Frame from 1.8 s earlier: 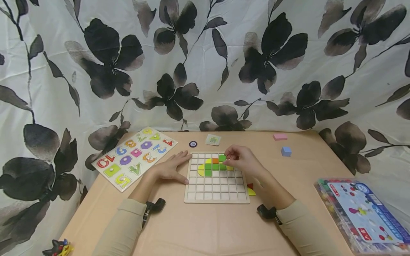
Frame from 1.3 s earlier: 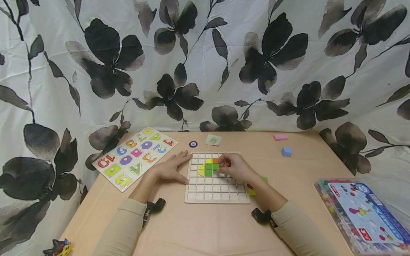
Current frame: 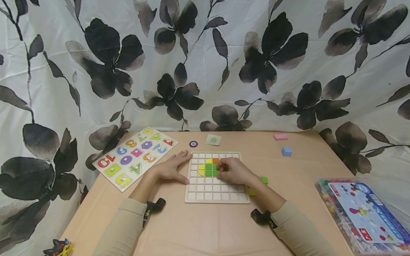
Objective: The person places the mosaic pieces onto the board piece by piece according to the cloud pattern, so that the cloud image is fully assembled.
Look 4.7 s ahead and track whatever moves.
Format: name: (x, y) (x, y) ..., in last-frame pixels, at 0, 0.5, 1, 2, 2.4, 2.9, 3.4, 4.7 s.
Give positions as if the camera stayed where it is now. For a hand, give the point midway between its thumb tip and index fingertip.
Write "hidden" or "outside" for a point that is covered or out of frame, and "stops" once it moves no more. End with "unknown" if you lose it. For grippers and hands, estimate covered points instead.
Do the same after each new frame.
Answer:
green square tile: (264, 179) (264, 179) (264, 179) (264, 179) (264, 179) (264, 179) (264, 179) (253, 162)
right hand: (216, 174) (218, 166) (226, 160) (249, 160) (258, 172) (263, 181) (263, 182) (255, 160)

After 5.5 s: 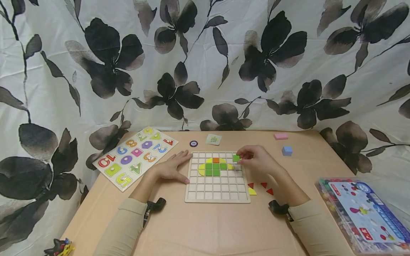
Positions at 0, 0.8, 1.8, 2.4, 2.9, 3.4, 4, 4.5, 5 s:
green square tile: (236, 159) (224, 166) (223, 172) stops
right hand: (236, 160) (225, 168) (223, 175) (224, 171) (239, 171) (252, 192) (252, 193) (250, 188) (250, 188)

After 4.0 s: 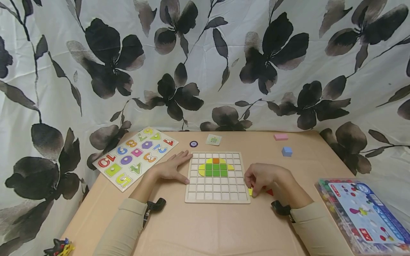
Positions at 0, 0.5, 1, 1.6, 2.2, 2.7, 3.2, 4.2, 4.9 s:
yellow triangular tile: (250, 191) (250, 185) (250, 186) (249, 183) (237, 168) (231, 170) (230, 173) stops
right hand: (251, 194) (250, 189) (250, 189) (246, 182) (237, 168) (230, 169) (229, 172) (230, 170) (246, 167)

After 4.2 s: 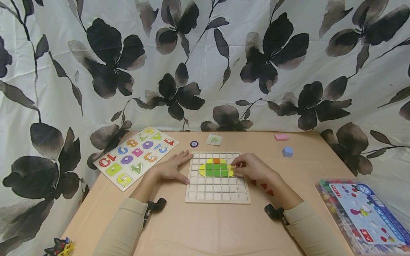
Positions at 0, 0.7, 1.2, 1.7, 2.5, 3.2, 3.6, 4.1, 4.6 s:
red triangle tile: (254, 182) (254, 182) (254, 182) (253, 182) (252, 180) (223, 165) (213, 170) (209, 179) (209, 181)
right hand: (231, 170) (247, 167) (252, 177) (252, 186) (251, 182) (223, 166) (213, 170) (209, 179) (208, 181)

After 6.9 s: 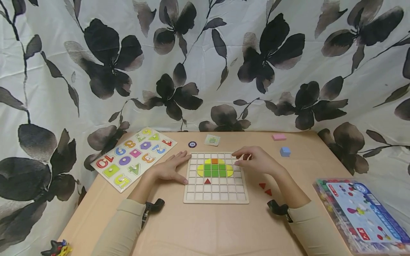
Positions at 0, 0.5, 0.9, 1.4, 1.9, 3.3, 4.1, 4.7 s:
red triangle tile: (262, 186) (262, 186) (262, 186) (262, 185) (256, 177) (228, 167) (215, 181) (215, 182)
right hand: (233, 161) (252, 166) (259, 178) (260, 187) (255, 179) (227, 169) (213, 182) (213, 185)

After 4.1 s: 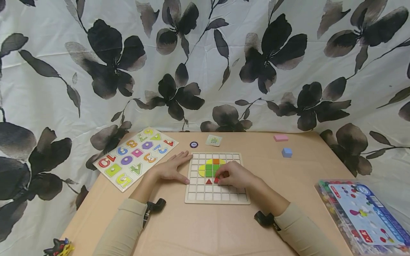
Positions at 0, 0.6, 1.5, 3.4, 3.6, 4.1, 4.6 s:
red triangle tile: (270, 192) (270, 192) (270, 192) (264, 191) (263, 190) (261, 189) (252, 179)
right hand: (215, 182) (215, 185) (234, 165) (263, 193) (261, 193) (260, 191) (252, 181)

